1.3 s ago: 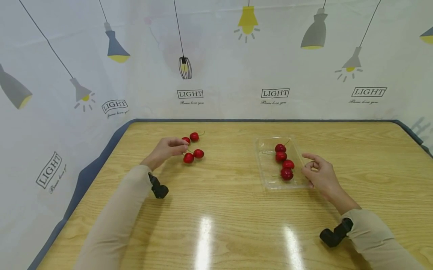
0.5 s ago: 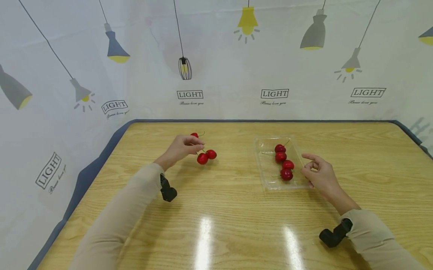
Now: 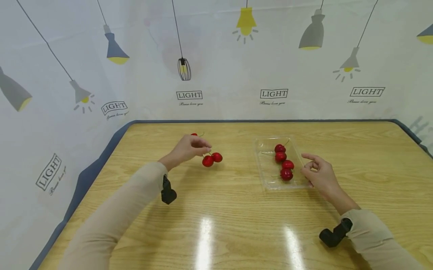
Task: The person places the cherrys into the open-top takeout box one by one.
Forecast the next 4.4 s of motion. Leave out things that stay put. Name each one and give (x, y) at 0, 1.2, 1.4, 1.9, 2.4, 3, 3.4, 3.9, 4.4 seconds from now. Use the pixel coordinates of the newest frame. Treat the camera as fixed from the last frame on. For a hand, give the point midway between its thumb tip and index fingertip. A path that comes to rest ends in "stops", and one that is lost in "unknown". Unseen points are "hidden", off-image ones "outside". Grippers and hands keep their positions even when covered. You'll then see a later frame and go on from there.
pair of red cherries: (212, 159) (252, 150) (255, 148) (265, 146) (273, 153) (274, 154) (273, 155) (272, 157) (266, 157)
left hand: (211, 148) (252, 138) (255, 137) (265, 135) (270, 140) (271, 144) (272, 145) (272, 146) (271, 142)

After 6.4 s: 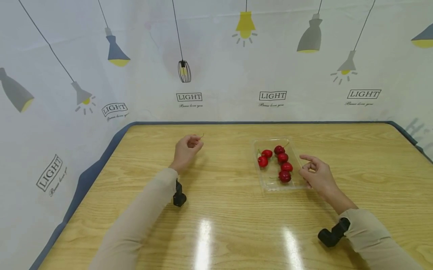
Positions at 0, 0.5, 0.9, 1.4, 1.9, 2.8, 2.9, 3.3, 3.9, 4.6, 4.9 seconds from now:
left hand: (203, 141) (190, 142) (190, 146) (190, 149) (190, 151) (189, 152) (189, 152) (188, 148) (184, 138) (188, 137) (192, 137)

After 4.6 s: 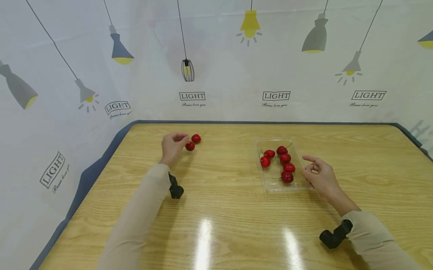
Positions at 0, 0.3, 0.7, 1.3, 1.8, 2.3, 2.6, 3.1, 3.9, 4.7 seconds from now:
dark red cherry: (190, 146) (193, 144) (205, 144) (229, 150) (252, 148) (266, 147) (275, 151) (281, 160) (282, 165) (280, 167)
left hand: (191, 136) (195, 136) (207, 136) (230, 140) (253, 139) (267, 137) (275, 141) (284, 149) (286, 155) (285, 157)

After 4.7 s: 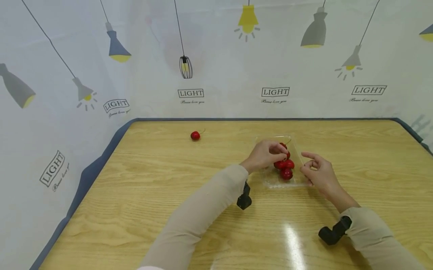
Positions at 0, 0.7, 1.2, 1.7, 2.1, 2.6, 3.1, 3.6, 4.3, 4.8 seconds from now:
left hand: (284, 154) (282, 148) (262, 138) (242, 132) (227, 129) (211, 129) (205, 127) stops

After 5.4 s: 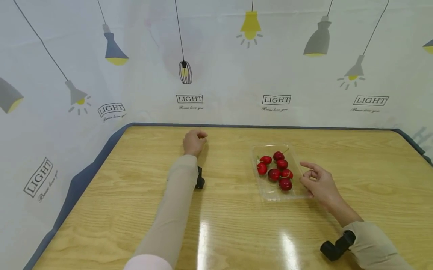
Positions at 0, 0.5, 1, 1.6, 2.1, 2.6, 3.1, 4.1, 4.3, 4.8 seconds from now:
red cherry: hidden (203, 147) (209, 140) (234, 140) (246, 144) (256, 148) (261, 156) (272, 171) stops
left hand: (207, 137) (205, 134) (212, 130) (234, 131) (247, 135) (258, 140) (264, 148) (275, 162) (273, 164) (272, 167)

